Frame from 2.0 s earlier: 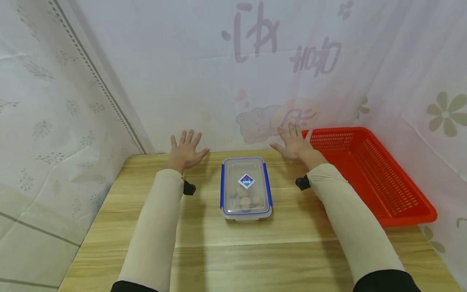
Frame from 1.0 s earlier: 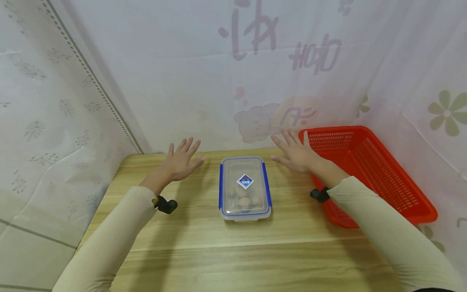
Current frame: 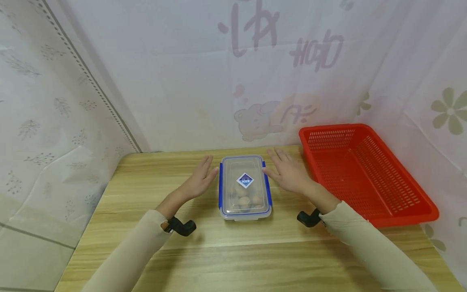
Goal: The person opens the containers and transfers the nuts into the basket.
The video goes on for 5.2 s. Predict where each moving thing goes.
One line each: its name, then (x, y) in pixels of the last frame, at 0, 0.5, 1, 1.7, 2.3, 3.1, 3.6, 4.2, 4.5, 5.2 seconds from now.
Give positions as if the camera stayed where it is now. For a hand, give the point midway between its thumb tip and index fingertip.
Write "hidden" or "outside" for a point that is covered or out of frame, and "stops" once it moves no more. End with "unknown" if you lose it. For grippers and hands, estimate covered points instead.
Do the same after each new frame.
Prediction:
left hand: (208, 162) (210, 165) (215, 170) (216, 172) (216, 174) (216, 174) (215, 175) (216, 174) (216, 174) (214, 178)
right hand: (260, 159) (257, 167) (259, 170) (260, 170) (260, 170) (264, 173) (265, 172) (252, 173) stops

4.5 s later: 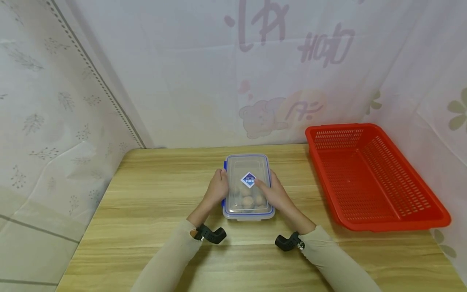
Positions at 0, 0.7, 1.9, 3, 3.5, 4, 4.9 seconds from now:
left hand: (219, 172) (218, 176) (214, 173) (221, 185) (222, 185) (221, 184) (222, 171)
right hand: (257, 173) (257, 173) (257, 174) (263, 183) (263, 183) (262, 182) (265, 169)

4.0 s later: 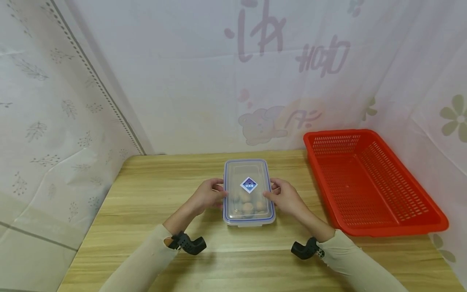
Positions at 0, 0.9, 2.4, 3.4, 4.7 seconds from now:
clear plastic lid with blue seal: (248, 190) (250, 181) (250, 162) (223, 175) (179, 189)
left hand: (221, 189) (221, 176) (218, 161) (192, 168) (151, 185)
right hand: (262, 187) (264, 174) (269, 160) (240, 168) (197, 183)

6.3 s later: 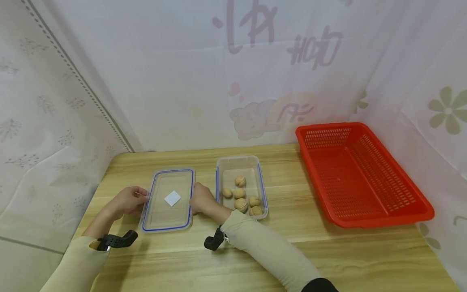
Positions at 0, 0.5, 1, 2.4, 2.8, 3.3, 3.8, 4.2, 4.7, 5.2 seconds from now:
left hand: (140, 198) (140, 198) (139, 196) (169, 172) (183, 173) (199, 177) (209, 182) (211, 185) stops
right hand: (188, 195) (187, 200) (182, 189) (218, 163) (228, 164) (233, 165) (231, 171) (231, 176) (232, 180) (232, 180)

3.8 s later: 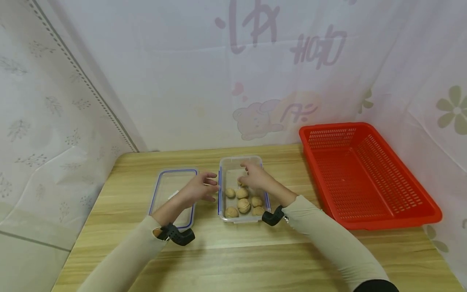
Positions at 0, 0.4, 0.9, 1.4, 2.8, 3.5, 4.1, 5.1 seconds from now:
walnut: (242, 182) (240, 182) (239, 180) (240, 181) (251, 167) (293, 153) (322, 143) (321, 145)
right hand: (234, 171) (234, 176) (234, 180) (235, 180) (242, 166) (286, 153) (315, 142) (316, 144)

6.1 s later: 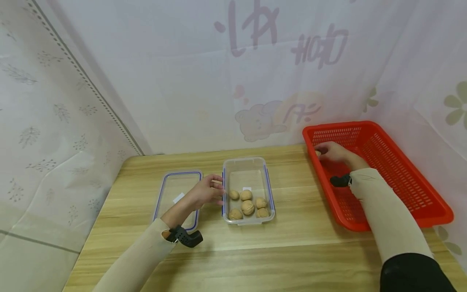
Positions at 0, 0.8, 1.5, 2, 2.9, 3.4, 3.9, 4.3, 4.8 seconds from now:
right hand: (311, 154) (313, 145) (314, 142) (304, 148) (269, 162) (246, 174) (229, 182) (226, 185) (226, 193)

